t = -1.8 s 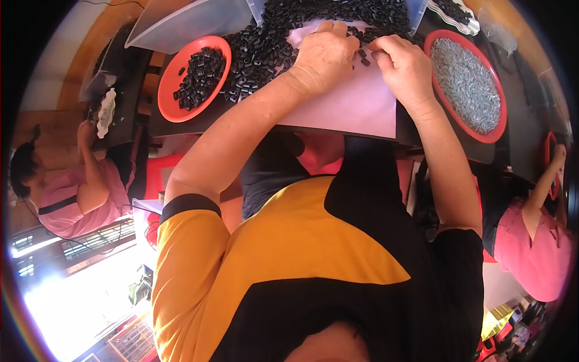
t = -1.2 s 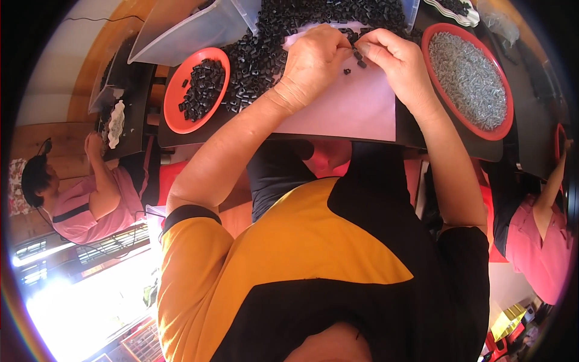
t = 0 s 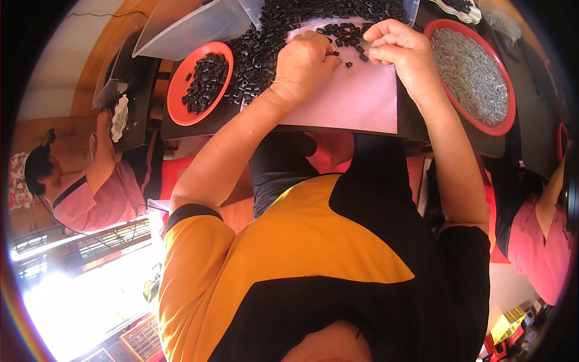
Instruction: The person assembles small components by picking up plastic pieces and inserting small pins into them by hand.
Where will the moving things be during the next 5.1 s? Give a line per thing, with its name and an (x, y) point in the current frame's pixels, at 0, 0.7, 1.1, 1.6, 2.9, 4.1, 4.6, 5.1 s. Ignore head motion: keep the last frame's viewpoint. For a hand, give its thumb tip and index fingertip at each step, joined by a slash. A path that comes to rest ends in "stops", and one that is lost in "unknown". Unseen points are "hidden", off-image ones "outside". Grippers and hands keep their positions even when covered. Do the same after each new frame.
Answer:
small black plastic piece: hidden hidden hidden (348, 66) (334, 66) (332, 68) stops
small metal pin: hidden hidden hidden hidden hidden hidden (333, 53) (334, 68)
left hand: (335, 61)/(327, 54) (326, 64)/(324, 57) (319, 69)/(319, 63) (341, 73)/(341, 67) (333, 72)/(337, 73) (327, 73)/(332, 72) (326, 72)/(331, 73) (331, 74)/(334, 75)
right hand: (372, 49)/(365, 38) (374, 52)/(367, 41) (371, 55)/(364, 47) (357, 63)/(344, 51) (355, 42)/(349, 38) (339, 59)/(334, 55) (342, 51)/(331, 49) (340, 64)/(321, 57)

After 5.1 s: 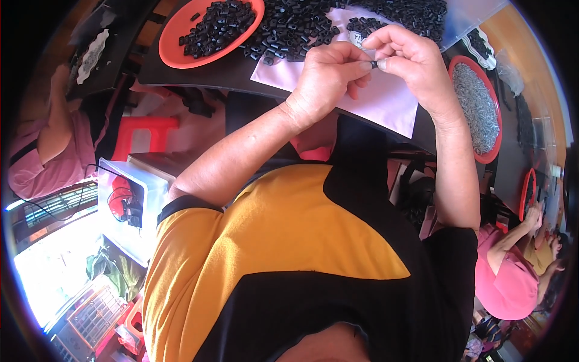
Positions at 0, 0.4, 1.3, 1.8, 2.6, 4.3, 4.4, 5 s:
right hand: (385, 61)/(370, 47) (380, 58)/(369, 51) (390, 64)/(371, 51) (387, 58)/(369, 47) (384, 64)/(371, 51) (374, 65)/(366, 62) (387, 60)/(374, 50) (390, 60)/(373, 52)

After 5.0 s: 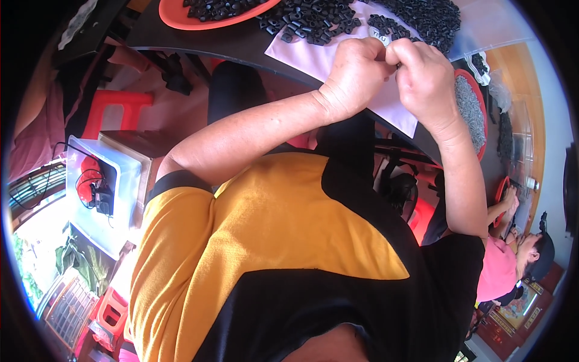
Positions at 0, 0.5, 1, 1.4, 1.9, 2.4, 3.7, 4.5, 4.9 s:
small black plastic piece: hidden hidden hidden hidden hidden hidden hidden (408, 69) (400, 60)
left hand: (390, 69)/(386, 69) (392, 67)/(390, 68) (391, 63)/(391, 66) (385, 62)/(390, 67) outside/(336, 5) (334, 9)/(336, 3) (394, 63)/(397, 59) (403, 66)/(403, 66) (396, 59)/(395, 61)
right hand: (410, 63)/(398, 53) (413, 64)/(399, 54) (403, 65)/(394, 53) (388, 69)/(392, 54) (426, 70)/(431, 61) (410, 67)/(406, 63) (427, 72)/(427, 69) (417, 69)/(416, 57) (406, 73)/(412, 58)

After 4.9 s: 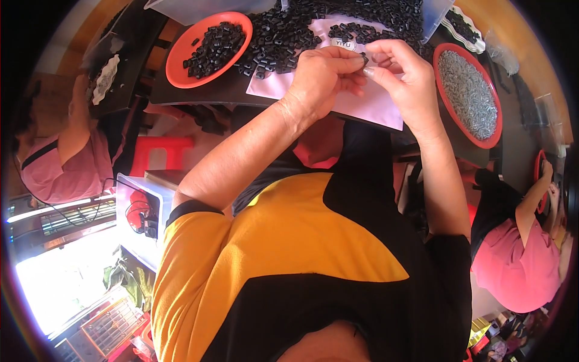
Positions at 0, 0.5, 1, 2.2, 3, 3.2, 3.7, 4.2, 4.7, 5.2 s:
small black plastic piece: (365, 59) (350, 49) (354, 55) (352, 48) (356, 51) (358, 54) (363, 55) (362, 58) hidden hidden
left hand: (359, 59)/(362, 61) (347, 51)/(350, 52) (348, 57)/(350, 56) (346, 47)/(350, 48) (352, 53)/(356, 54) (353, 54)/(357, 55) (356, 58)/(359, 58) (356, 63)/(358, 62) (349, 61)/(350, 61) (304, 50)/(312, 50)
right hand: (372, 68)/(370, 52) (386, 51)/(380, 46) (374, 57)/(368, 53) (363, 47)/(359, 45) (361, 46)/(357, 43) (362, 46)/(358, 37) (376, 55)/(362, 44) (374, 57)/(358, 45) (359, 63)/(340, 48) (329, 58)/(320, 42)

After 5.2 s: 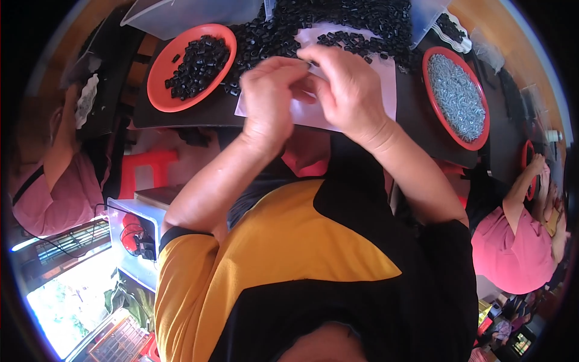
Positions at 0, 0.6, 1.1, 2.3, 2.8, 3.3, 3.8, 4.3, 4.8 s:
left hand: (294, 65)/(303, 64) (240, 46)/(240, 43) (348, 60)/(347, 57) (365, 69)/(362, 72) (365, 73)/(363, 69) (348, 63)/(347, 68) (334, 48)/(337, 42) (351, 65)/(353, 60) (354, 68)/(348, 62)
right hand: (321, 73)/(312, 57) (381, 51)/(377, 42) (383, 57)/(381, 50) (374, 63)/(370, 54) (374, 64)/(371, 54) (382, 58)/(379, 48) (398, 52)/(398, 43) stops

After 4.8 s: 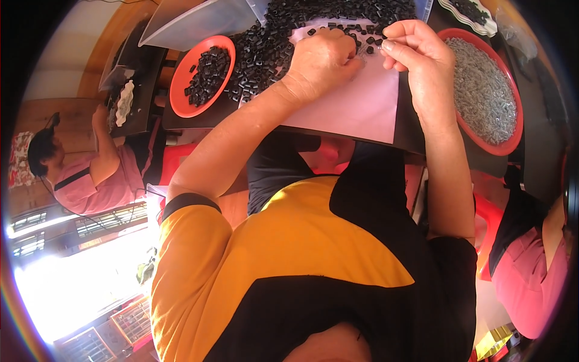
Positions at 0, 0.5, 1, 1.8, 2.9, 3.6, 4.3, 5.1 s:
small black plastic piece: (357, 61) (359, 62) (361, 64) (352, 75) (338, 82) (304, 38) (326, 57) (336, 67)
left hand: (353, 63)/(346, 58) (346, 62)/(346, 53) (357, 68)/(357, 56) (346, 72)/(341, 65) (334, 86)/(339, 87) (299, 42)/(310, 42) (317, 60)/(324, 60) (331, 69)/(336, 72)
right hand: (387, 42)/(384, 33) (383, 45)/(380, 37) (370, 54)/(367, 49) (359, 82)/(362, 68) (336, 51)/(334, 48) (303, 99)/(302, 98) (342, 58)/(338, 55) (340, 65)/(335, 61)

